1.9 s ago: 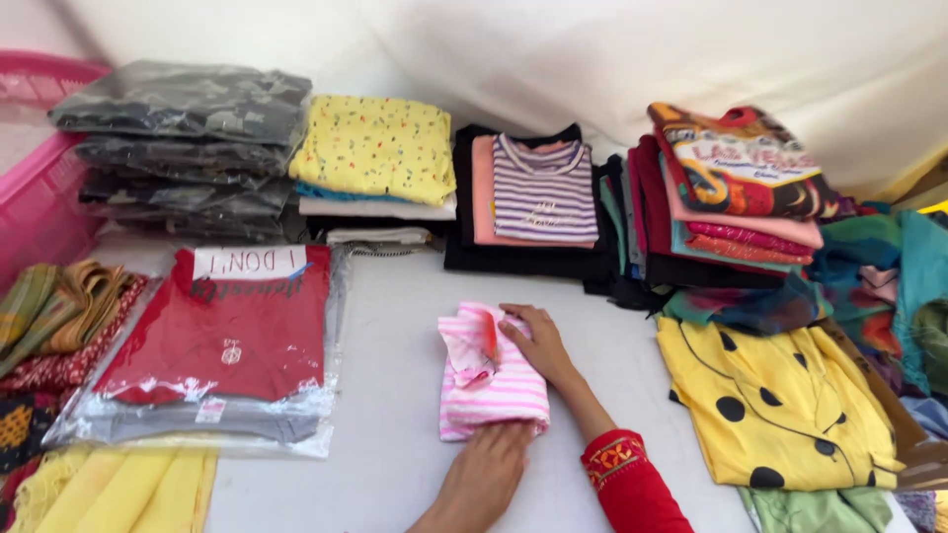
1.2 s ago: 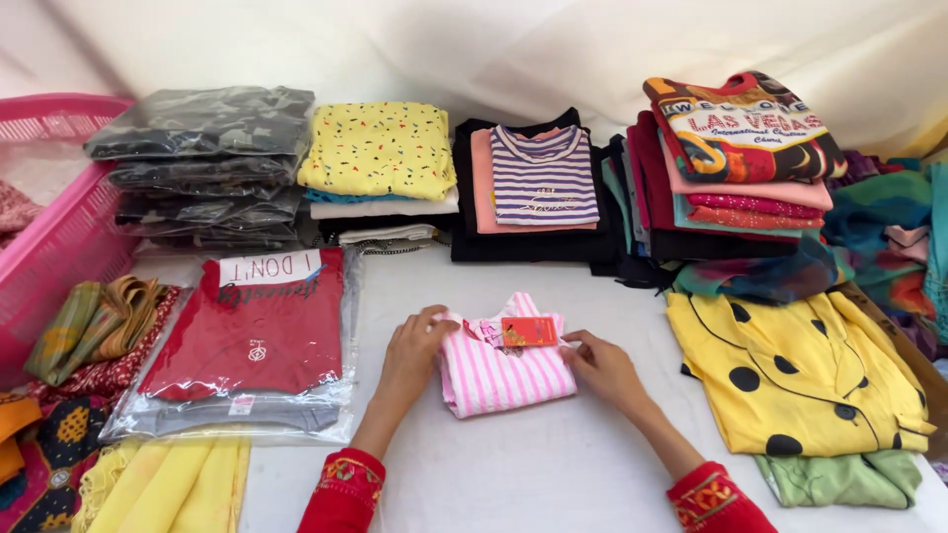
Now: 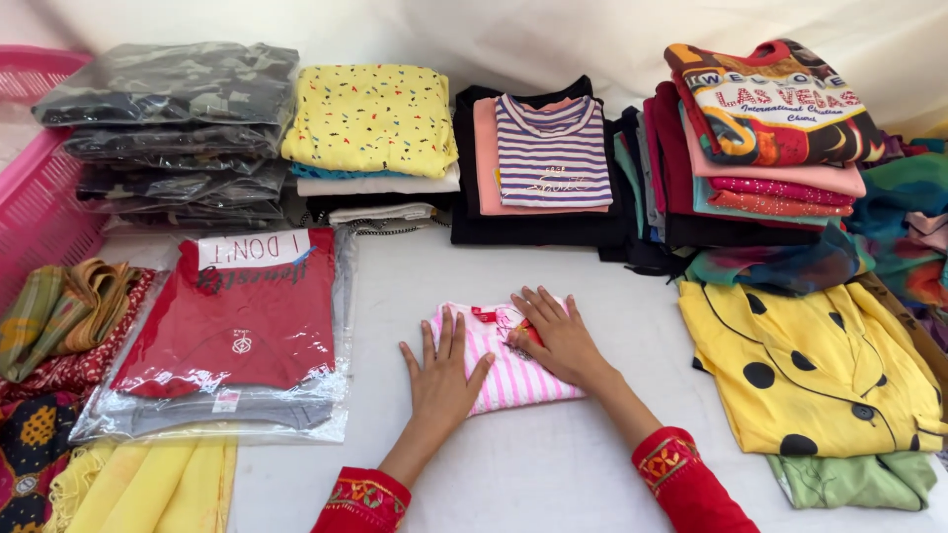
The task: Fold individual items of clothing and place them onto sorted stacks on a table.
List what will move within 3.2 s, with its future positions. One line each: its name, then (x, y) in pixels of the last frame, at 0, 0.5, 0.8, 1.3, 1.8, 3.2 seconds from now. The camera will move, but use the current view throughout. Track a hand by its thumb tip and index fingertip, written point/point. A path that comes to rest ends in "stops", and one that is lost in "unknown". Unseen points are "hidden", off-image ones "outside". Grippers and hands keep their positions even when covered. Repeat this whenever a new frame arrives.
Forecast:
pink and white striped top: (504, 355) (508, 354) (513, 366) (509, 342) (513, 351) (569, 126)
left hand: (492, 358)/(460, 316) (411, 322)/(391, 307) (452, 355)/(406, 338) (465, 347)/(430, 315) (454, 348)/(401, 314) (518, 131)/(495, 101)
right hand: (512, 339)/(517, 294) (585, 291)/(600, 275) (563, 316)/(577, 338) (547, 315)/(559, 310) (557, 320)/(582, 298) (613, 112)/(647, 91)

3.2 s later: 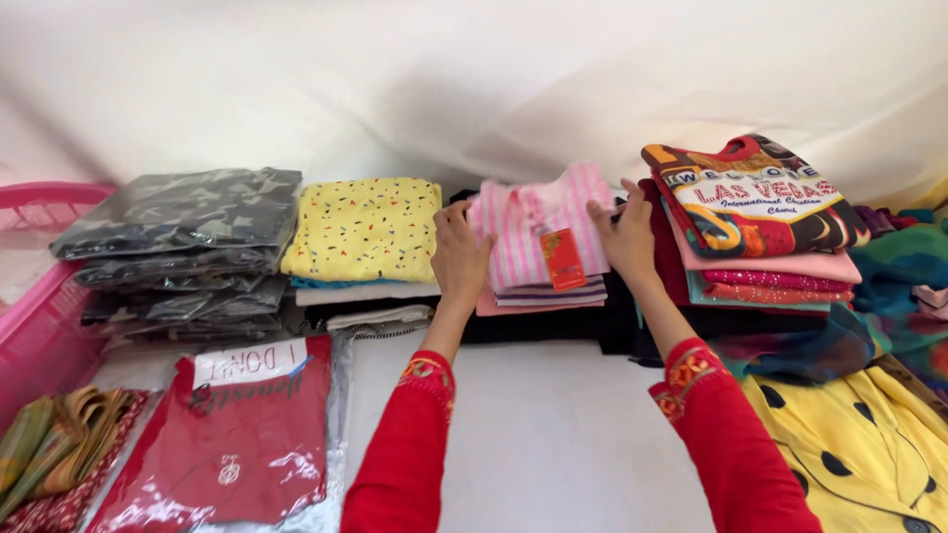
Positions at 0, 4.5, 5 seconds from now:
pink and white striped top: (544, 230) (532, 260) (532, 260)
left hand: (496, 233)/(470, 207) outside (423, 396)/(412, 391)
right hand: (589, 209)/(621, 186) (461, 492)/(467, 437) (521, 393)/(528, 373)

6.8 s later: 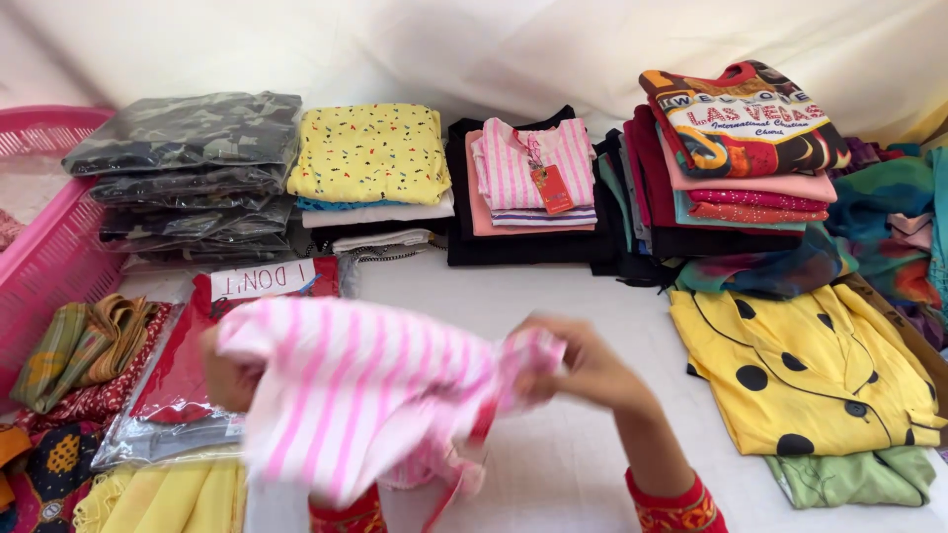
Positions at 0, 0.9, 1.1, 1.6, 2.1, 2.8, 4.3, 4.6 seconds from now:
pink and white striped top: (388, 392) (454, 400) (460, 406) (451, 412) (451, 408) (483, 388) (489, 382) (493, 365)
left hand: (355, 270)/(342, 270) (514, 400)/(498, 371) (489, 511)/(497, 484) outside/(468, 522) (553, 502)/(544, 429) (388, 319)/(379, 306) outside (425, 471)/(422, 456)
right hand: (523, 380)/(513, 355) (656, 425)/(684, 380) (594, 459)/(587, 390) (635, 431)/(622, 425) (536, 341)/(535, 314) (584, 290)/(600, 281) (655, 424)/(635, 395) (666, 416)/(662, 409)

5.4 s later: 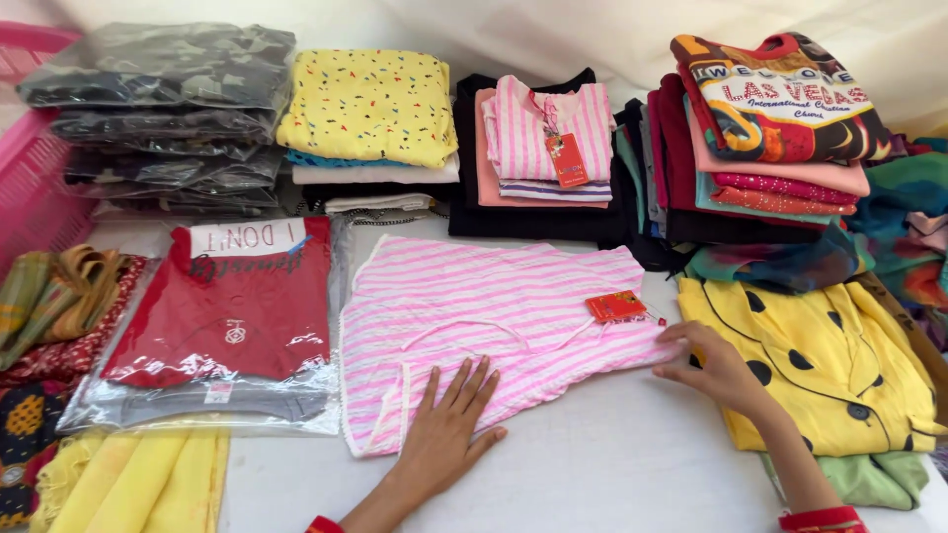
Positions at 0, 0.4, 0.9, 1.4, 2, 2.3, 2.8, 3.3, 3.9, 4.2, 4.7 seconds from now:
pink and white striped top: (501, 329) (496, 327) (497, 327) (498, 322) (502, 333) (500, 330) (507, 376) (495, 377) (495, 374) (494, 384) (507, 398)
left hand: (505, 430)/(495, 371) (506, 428)/(494, 368) (504, 426)/(500, 372) (502, 422)/(501, 370) (427, 428)/(439, 402) (389, 425)/(407, 402) (517, 482)/(509, 414) (512, 491)/(505, 417) (417, 288)/(420, 251) (398, 299)/(397, 282) (393, 393)/(400, 385)
right hand: (658, 373)/(666, 330) (661, 331)/(665, 319) (652, 335)/(659, 313) (602, 398)/(608, 347) (664, 394)/(632, 348) (673, 377)/(646, 351) (561, 445)/(555, 380) (626, 412)/(616, 363) (560, 304)/(540, 258) (563, 307)/(556, 284) (614, 330)/(598, 323)

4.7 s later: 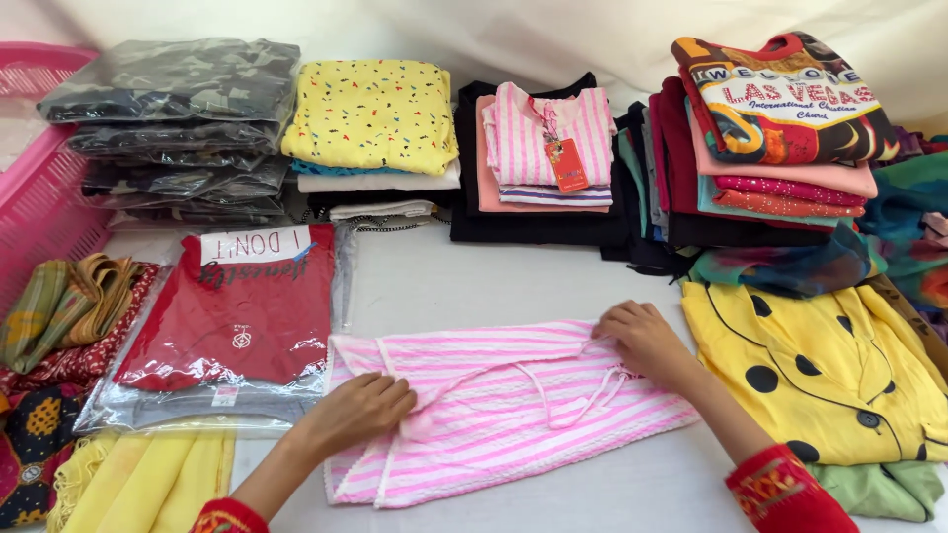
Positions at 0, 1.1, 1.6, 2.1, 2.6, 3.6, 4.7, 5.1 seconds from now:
pink and white striped top: (507, 407) (493, 335) (488, 338) (490, 341) (495, 336) (483, 338) (483, 336) (477, 341)
left hand: (393, 401)/(400, 393) (409, 298)/(408, 272) (438, 328)/(439, 316) (440, 336)/(435, 311) (472, 344)/(455, 302) (465, 345)/(451, 304) (527, 344)/(519, 322) (508, 354)/(521, 345)
right hand: (617, 340)/(601, 333) (591, 296)/(581, 286) (559, 302)/(541, 279) (578, 306)/(562, 298) (626, 283)/(616, 261) (540, 297)/(537, 268) (603, 296)/(601, 269) (602, 296)/(600, 271)

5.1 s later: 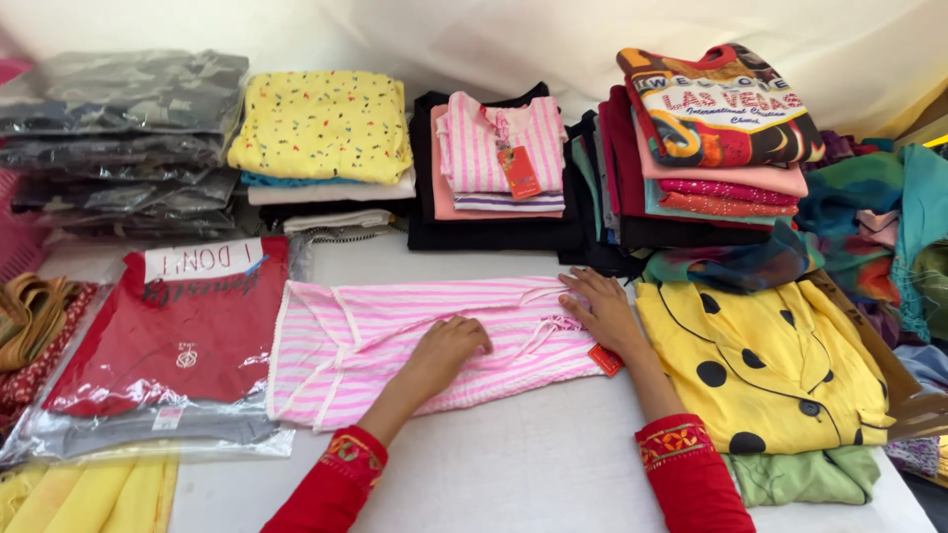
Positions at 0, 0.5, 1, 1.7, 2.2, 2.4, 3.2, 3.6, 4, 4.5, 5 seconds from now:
left hand: (473, 359)/(485, 349) (442, 312)/(439, 304) (525, 322)/(515, 310) (421, 328)/(422, 319) (336, 339)/(336, 322) (325, 344)/(324, 327) (431, 337)/(423, 292) (416, 353)/(439, 326) (348, 327)/(358, 308) (339, 323)/(335, 296) (451, 342)/(443, 299)

